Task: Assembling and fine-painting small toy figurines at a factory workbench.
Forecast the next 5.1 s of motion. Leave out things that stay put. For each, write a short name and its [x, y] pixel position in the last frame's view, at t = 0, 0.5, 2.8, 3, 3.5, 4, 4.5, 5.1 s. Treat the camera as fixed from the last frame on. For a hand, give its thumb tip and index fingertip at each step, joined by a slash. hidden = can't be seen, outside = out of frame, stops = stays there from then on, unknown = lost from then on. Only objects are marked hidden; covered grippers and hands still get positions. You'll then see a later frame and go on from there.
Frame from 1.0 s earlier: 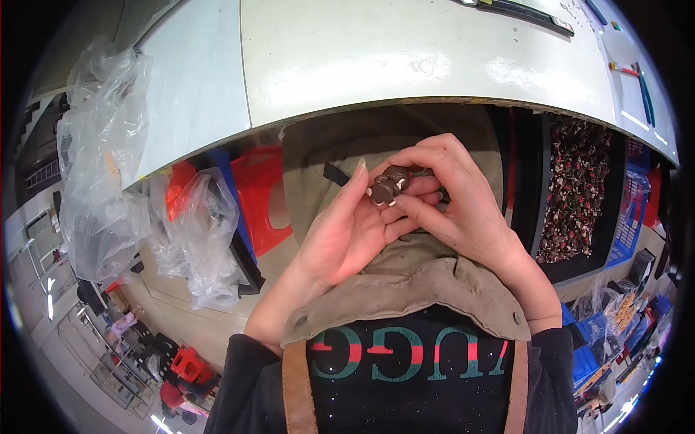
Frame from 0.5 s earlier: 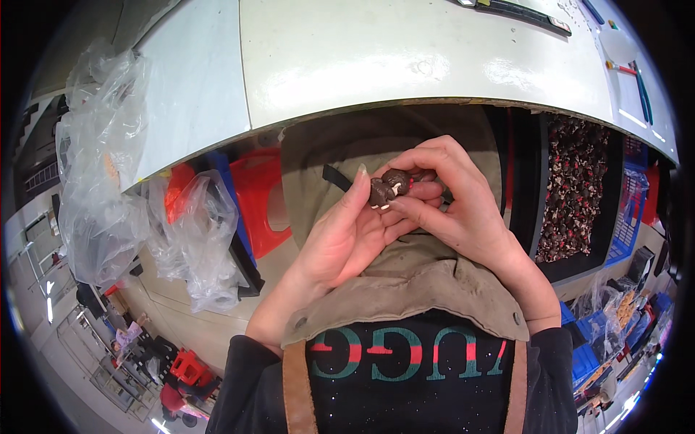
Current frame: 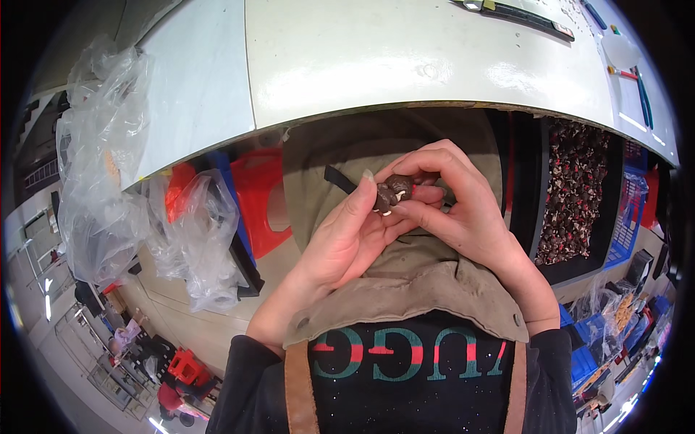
small brown girl figurine with red bow: hidden hidden hidden hidden hidden outside [288, 193] [314, 190]

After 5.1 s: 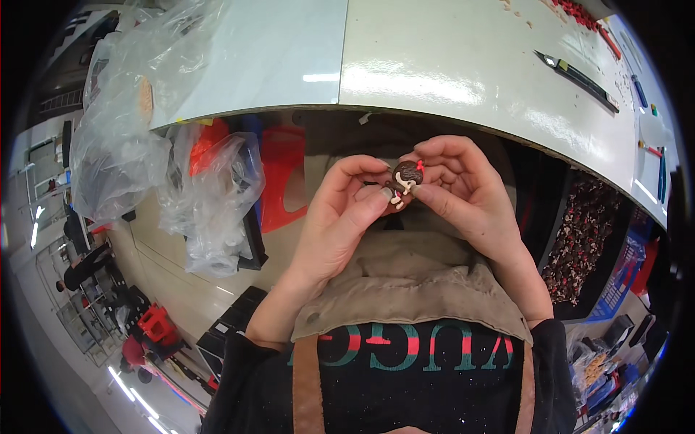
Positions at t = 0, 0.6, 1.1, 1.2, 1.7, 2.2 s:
small brown girl figurine with red bow: [403, 183] [403, 191] [400, 194] [399, 194] [392, 197] [385, 198]
left hand: [381, 195]/[381, 164] [393, 210]/[384, 143] [393, 212]/[392, 149] [391, 212]/[391, 151] [380, 211]/[383, 154] [360, 196]/[371, 166]
right hand: [421, 190]/[420, 151] [419, 220]/[430, 189] [413, 219]/[419, 199] [411, 219]/[417, 199] [402, 222]/[409, 201] [398, 222]/[403, 201]

